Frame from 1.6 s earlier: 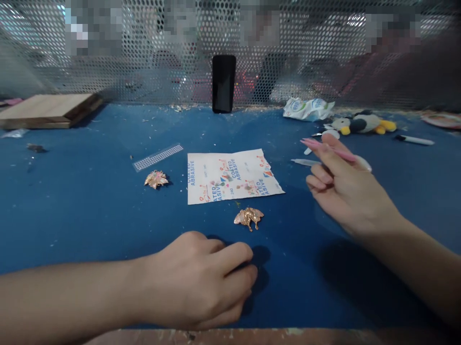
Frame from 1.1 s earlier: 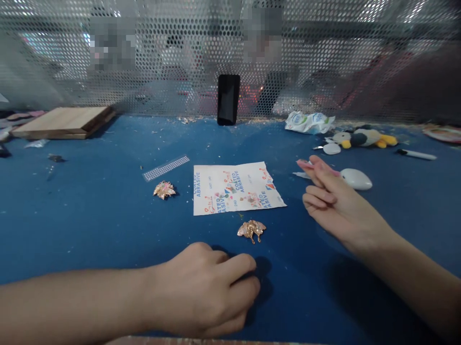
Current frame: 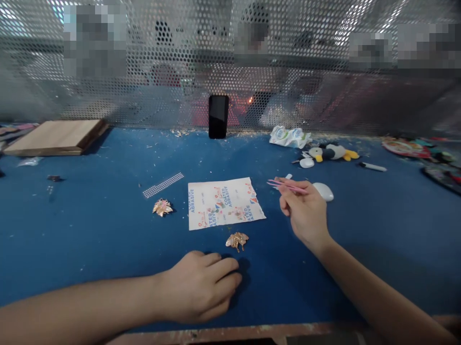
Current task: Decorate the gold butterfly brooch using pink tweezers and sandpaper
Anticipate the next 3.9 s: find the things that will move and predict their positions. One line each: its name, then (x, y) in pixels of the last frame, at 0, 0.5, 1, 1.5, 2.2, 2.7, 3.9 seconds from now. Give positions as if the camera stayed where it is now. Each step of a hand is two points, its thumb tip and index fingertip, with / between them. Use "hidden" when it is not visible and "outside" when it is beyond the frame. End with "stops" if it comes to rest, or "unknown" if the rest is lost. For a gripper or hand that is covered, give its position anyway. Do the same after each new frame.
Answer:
pink tweezers: (287, 186) (355, 169) (332, 181) (287, 187) (270, 197) hidden (252, 207)
left hand: (232, 294)/(240, 280) (233, 289)/(243, 269) (234, 288)/(243, 270) (232, 285)/(242, 271) (232, 288)/(235, 284) (231, 282)/(230, 287) (231, 277)/(228, 284)
right hand: (280, 185)/(286, 188) (331, 167)/(350, 165) (311, 175)/(323, 175) (275, 186)/(280, 185) (259, 197)/(264, 193) unknown

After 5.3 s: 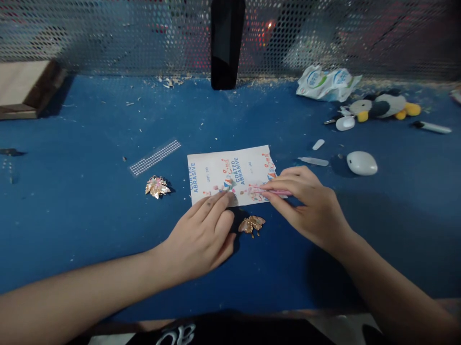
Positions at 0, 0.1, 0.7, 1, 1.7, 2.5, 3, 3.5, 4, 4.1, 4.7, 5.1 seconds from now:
pink tweezers: (272, 191) (274, 190) (277, 189) (277, 188) (292, 180) hidden hidden hidden hidden hidden (284, 181) (284, 181)
left hand: (232, 231)/(229, 220) (232, 231)/(228, 219) (219, 205)/(226, 191) (217, 189)/(224, 183) (222, 191)/(220, 192) (242, 204)/(242, 210) (246, 212)/(245, 215) (244, 211)/(243, 211) (243, 216)/(244, 219) (243, 216)/(244, 219) (240, 212)/(241, 217) (240, 211)/(240, 214)
right hand: (266, 191)/(261, 189) (267, 189)/(263, 187) (270, 189)/(264, 186) (270, 188)/(265, 185) (286, 182)/(276, 180) (251, 208)/(245, 211) (256, 211)/(251, 215) (255, 208)/(251, 214) (254, 210)/(253, 219) (254, 211)/(254, 221) (253, 212)/(251, 223) (252, 210)/(251, 219)

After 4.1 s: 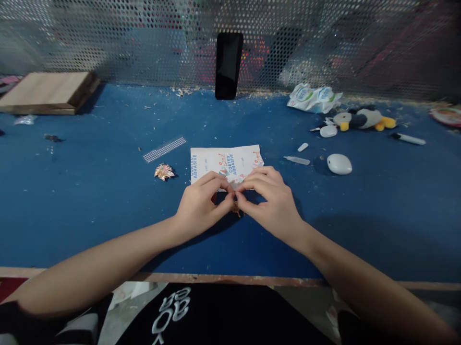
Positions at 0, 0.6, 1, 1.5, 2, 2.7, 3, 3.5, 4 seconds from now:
left hand: (231, 194)/(232, 196) (230, 191)/(230, 196) (230, 190)/(230, 194) (230, 193)/(226, 198) (231, 196)/(227, 204) (231, 198)/(225, 208) (231, 197)/(226, 204) (234, 201)/(224, 207) (231, 199)/(230, 200)
right hand: (240, 190)/(240, 197) (240, 190)/(237, 198) (239, 189)/(238, 196) (240, 191)/(236, 195) (237, 195)/(235, 203) (236, 202)/(234, 212) (239, 196)/(236, 203) (237, 200)/(243, 208) (239, 200)/(241, 209)

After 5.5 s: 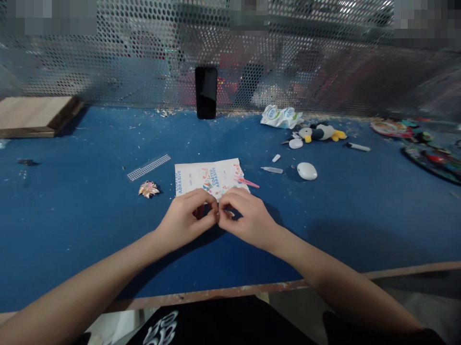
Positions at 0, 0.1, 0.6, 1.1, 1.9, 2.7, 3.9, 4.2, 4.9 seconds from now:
left hand: (213, 210)/(215, 213) (213, 211)/(215, 215) (214, 214)/(214, 219) (215, 209)/(215, 216) (194, 194)/(192, 200) (197, 190)/(198, 190) (199, 200)/(210, 196) (200, 200)/(212, 193) (196, 194)/(203, 192)
right hand: (224, 210)/(224, 216) (224, 211)/(225, 217) (223, 215)/(224, 219) (223, 211)/(223, 217) (236, 185)/(232, 187) (226, 195)/(224, 196) (226, 193)/(216, 191) (230, 190)/(222, 189) (227, 193)/(225, 197)

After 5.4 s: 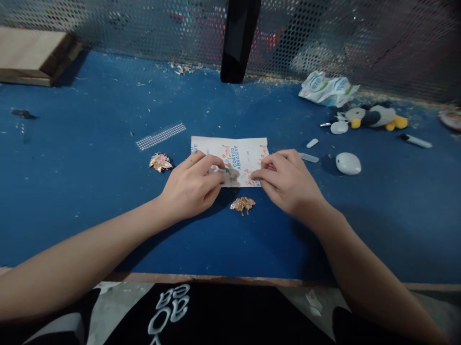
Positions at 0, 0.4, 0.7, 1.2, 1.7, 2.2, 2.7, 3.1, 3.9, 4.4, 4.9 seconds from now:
left hand: (218, 177)/(221, 182) (208, 169)/(220, 181) (194, 159)/(211, 170) (197, 161)/(212, 173) (199, 162)/(214, 174) (234, 184)/(237, 181) (243, 187)/(239, 193) (243, 190)/(237, 195) (245, 196)/(238, 197) (241, 197)/(237, 198) (239, 196)/(238, 195)
right hand: (260, 177)/(251, 179) (254, 179)/(250, 181) (255, 178)/(251, 179) (272, 173)/(256, 182) (256, 175)/(253, 177) (254, 176)/(253, 179) (247, 186)/(244, 190) (246, 189)/(245, 195) (262, 181)/(255, 189) (247, 192)/(245, 196) (248, 191)/(246, 195)

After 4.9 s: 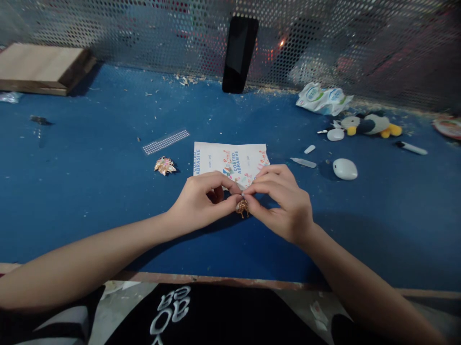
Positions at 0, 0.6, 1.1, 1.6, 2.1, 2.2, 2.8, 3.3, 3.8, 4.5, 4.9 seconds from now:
left hand: (239, 198)/(238, 197) (237, 195)/(235, 197) (235, 195)/(234, 199) (235, 201)/(233, 200) (234, 196)/(229, 199) (233, 195)/(229, 198) (222, 185)/(222, 189) (207, 177)/(211, 186) (214, 177)/(213, 181) (216, 172)/(216, 170) (216, 174)/(215, 174)
right hand: (247, 194)/(245, 197) (245, 194)/(243, 196) (244, 194)/(244, 201) (243, 198)/(244, 205) (242, 196)/(241, 201) (241, 196)/(239, 199) (250, 189)/(253, 195) (260, 174)/(262, 178) (258, 181)/(256, 179) (256, 186)/(247, 187) (255, 185)/(243, 183)

